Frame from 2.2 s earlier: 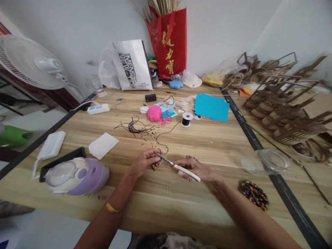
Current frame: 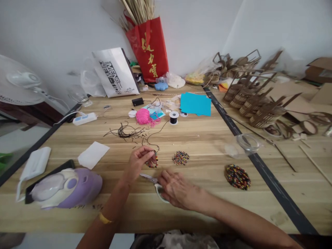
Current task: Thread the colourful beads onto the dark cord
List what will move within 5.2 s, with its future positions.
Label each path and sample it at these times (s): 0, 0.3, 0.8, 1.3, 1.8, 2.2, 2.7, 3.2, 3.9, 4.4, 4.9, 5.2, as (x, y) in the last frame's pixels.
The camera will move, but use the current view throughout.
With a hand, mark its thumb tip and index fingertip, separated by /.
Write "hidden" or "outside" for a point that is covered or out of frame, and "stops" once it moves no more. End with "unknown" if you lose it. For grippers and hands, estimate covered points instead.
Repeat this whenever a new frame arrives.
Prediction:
white-handled scissors: (157, 184) (163, 186) (163, 186) (163, 186) (163, 186) (159, 183) (164, 191) stops
colourful beaded bracelet: (151, 160) (174, 169) (198, 178) (242, 179) hidden hidden hidden hidden hidden hidden hidden hidden
dark cord: (148, 138) (148, 138) (148, 138) (148, 138) (148, 138) (148, 138) (148, 138) (148, 140) (148, 139) (152, 146) (154, 148) (154, 149)
left hand: (155, 153)/(154, 153) (177, 169)/(175, 170) (194, 179)/(196, 175) (181, 174)/(181, 173) (173, 164)/(173, 163) (152, 151)/(153, 152) (142, 149)/(143, 150) (143, 148)/(143, 148) (141, 143)/(140, 144) (164, 171)/(163, 168) (171, 177)/(172, 173) (177, 173)/(173, 174)
right hand: (163, 189)/(161, 183) (175, 175)/(175, 168) (207, 179)/(204, 180) (247, 182)/(247, 184) (220, 170)/(220, 172) (169, 192)/(167, 185) (171, 202)/(172, 192) (172, 198)/(171, 192) (171, 195)/(172, 193) (173, 172)/(169, 168) (175, 169)/(173, 170) (175, 170)/(173, 171)

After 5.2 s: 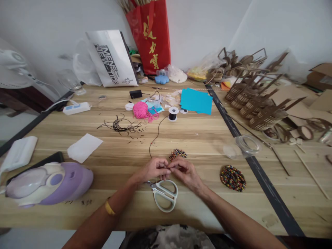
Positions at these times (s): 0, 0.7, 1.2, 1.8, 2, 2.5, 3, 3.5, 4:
white-handled scissors: (160, 192) (160, 192) (160, 192) (160, 192) (160, 192) (157, 193) (172, 204) (175, 205) (175, 205)
dark cord: (150, 145) (150, 146) (149, 146) (150, 145) (150, 145) (154, 141) (157, 138) (156, 138) hidden
right hand: (171, 169)/(169, 169) (168, 172)/(169, 171) (170, 171)/(169, 174) (173, 165)/(173, 166) (182, 155)/(181, 156) (165, 197)/(162, 184) (178, 201)/(173, 195) (166, 173)/(161, 174) (146, 143)/(144, 144)

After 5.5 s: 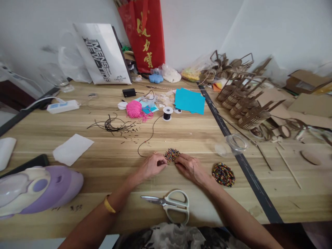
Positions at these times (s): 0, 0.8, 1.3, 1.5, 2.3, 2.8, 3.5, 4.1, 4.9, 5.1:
right hand: (178, 164)/(175, 166) (174, 166)/(174, 165) (172, 167)/(171, 165) stops

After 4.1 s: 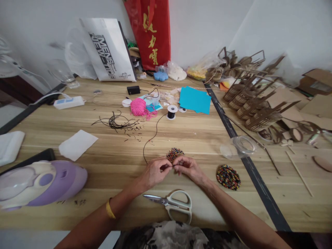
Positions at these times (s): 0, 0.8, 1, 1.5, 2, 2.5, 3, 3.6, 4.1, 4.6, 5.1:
left hand: (170, 167)/(171, 170) (171, 168)/(172, 170) (172, 169)/(172, 169) (170, 169)/(172, 167) (170, 169)/(170, 170) (171, 170)/(170, 170) (169, 165)/(172, 164) (170, 167)/(169, 167) (166, 161)/(163, 162) (169, 166)/(168, 167) (169, 166)/(168, 168)
right hand: (175, 168)/(174, 166) (174, 169)/(174, 167) (174, 168)/(174, 167) (175, 169)/(175, 167) (174, 170)/(175, 168) (174, 170)/(176, 169) (175, 169)/(175, 170) (176, 166)/(177, 167) (179, 162)/(175, 162) (175, 163)/(171, 161) (175, 165)/(172, 165)

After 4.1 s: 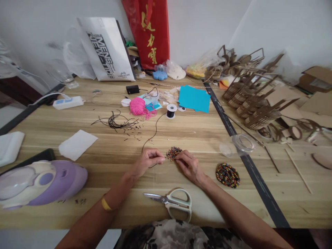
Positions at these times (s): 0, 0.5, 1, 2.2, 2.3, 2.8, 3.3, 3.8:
left hand: (165, 160)/(163, 160) (169, 164)/(168, 166) (169, 165)/(168, 167) (170, 167)/(170, 168) (170, 167)/(170, 168) (170, 166)/(170, 167) (169, 167)/(170, 167) (173, 161)/(173, 162)
right hand: (178, 161)/(175, 161) (175, 162)/(171, 160) (174, 164)/(172, 163) (175, 168)/(174, 169) (175, 168)/(174, 169) (176, 168)/(175, 168) (176, 167)/(176, 168) (176, 158)/(175, 160)

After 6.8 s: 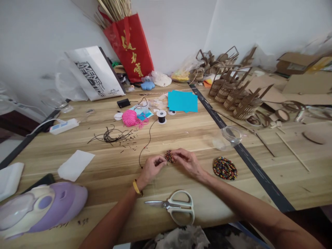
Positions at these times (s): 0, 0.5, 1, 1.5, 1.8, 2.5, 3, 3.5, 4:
right hand: (174, 157)/(170, 154) (171, 165)/(170, 164) (171, 167)/(171, 166) stops

